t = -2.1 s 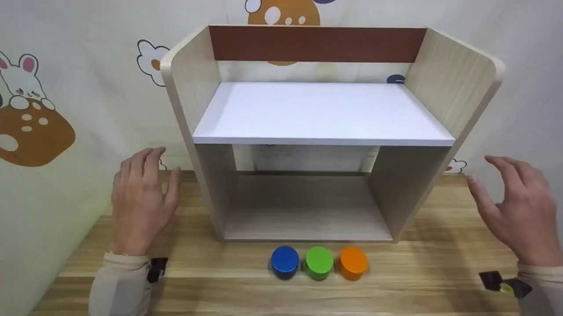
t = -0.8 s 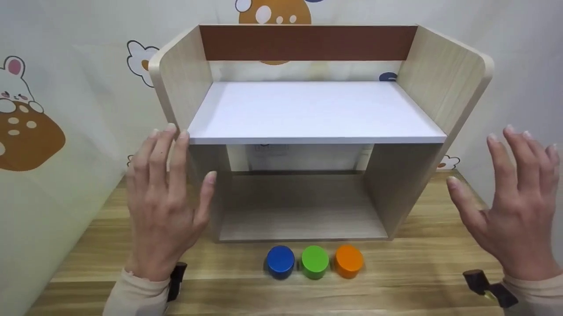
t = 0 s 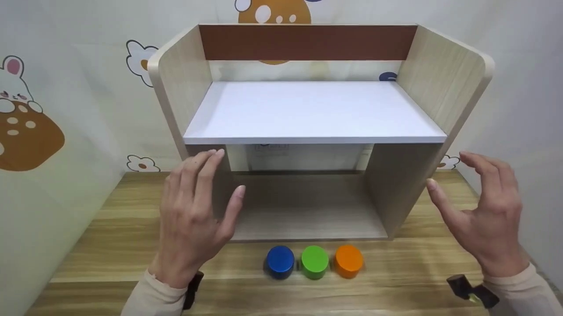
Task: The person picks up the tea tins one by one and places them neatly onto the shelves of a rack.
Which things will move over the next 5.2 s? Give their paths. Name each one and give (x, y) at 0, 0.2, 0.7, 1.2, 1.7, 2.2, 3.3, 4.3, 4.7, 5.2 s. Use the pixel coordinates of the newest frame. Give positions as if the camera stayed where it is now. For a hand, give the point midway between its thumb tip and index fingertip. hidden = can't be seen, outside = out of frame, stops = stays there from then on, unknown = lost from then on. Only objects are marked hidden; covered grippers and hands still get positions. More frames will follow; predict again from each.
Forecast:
left hand: (228, 171) (229, 174) (232, 180) (244, 187) (254, 194) (275, 210) (287, 232) (279, 241) (278, 253) (282, 261)
right hand: (445, 171) (442, 170) (429, 171) (420, 173) (414, 179) stops

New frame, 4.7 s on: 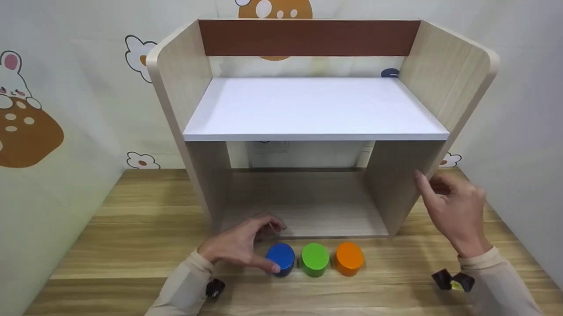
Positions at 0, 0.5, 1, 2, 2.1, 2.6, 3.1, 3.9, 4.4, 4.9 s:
blue round tea tin: (281, 259) (281, 259) (281, 259) (281, 259) (281, 259) (280, 259) (277, 251) (262, 222) (263, 209) (262, 205)
left hand: (278, 250) (283, 258) (282, 263) (284, 267) (284, 267) (283, 268) (279, 259) (262, 225) (261, 211) (263, 208)

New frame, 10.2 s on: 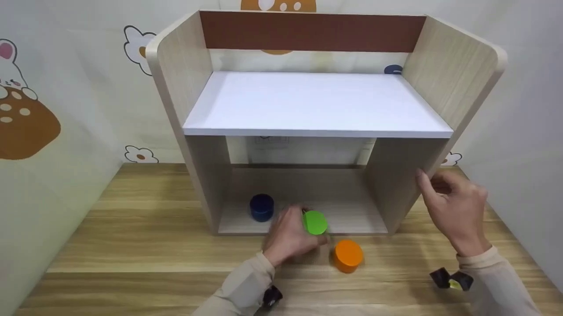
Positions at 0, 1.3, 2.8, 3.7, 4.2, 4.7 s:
green round tea tin: (314, 225) (311, 206) stops
left hand: (316, 230) (311, 211) (324, 203) (355, 237) (357, 249) (355, 255)

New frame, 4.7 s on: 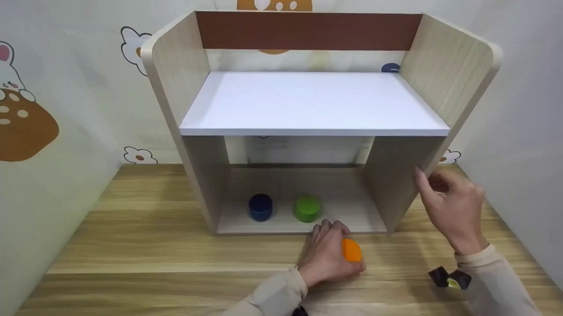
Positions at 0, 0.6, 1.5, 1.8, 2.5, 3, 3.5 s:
orange round tea tin: (350, 253) (350, 254) (356, 249) (361, 236) (362, 205) (360, 203) (358, 206)
left hand: (353, 254) (348, 259) (355, 255) (360, 242) (361, 210) (357, 208) (355, 210)

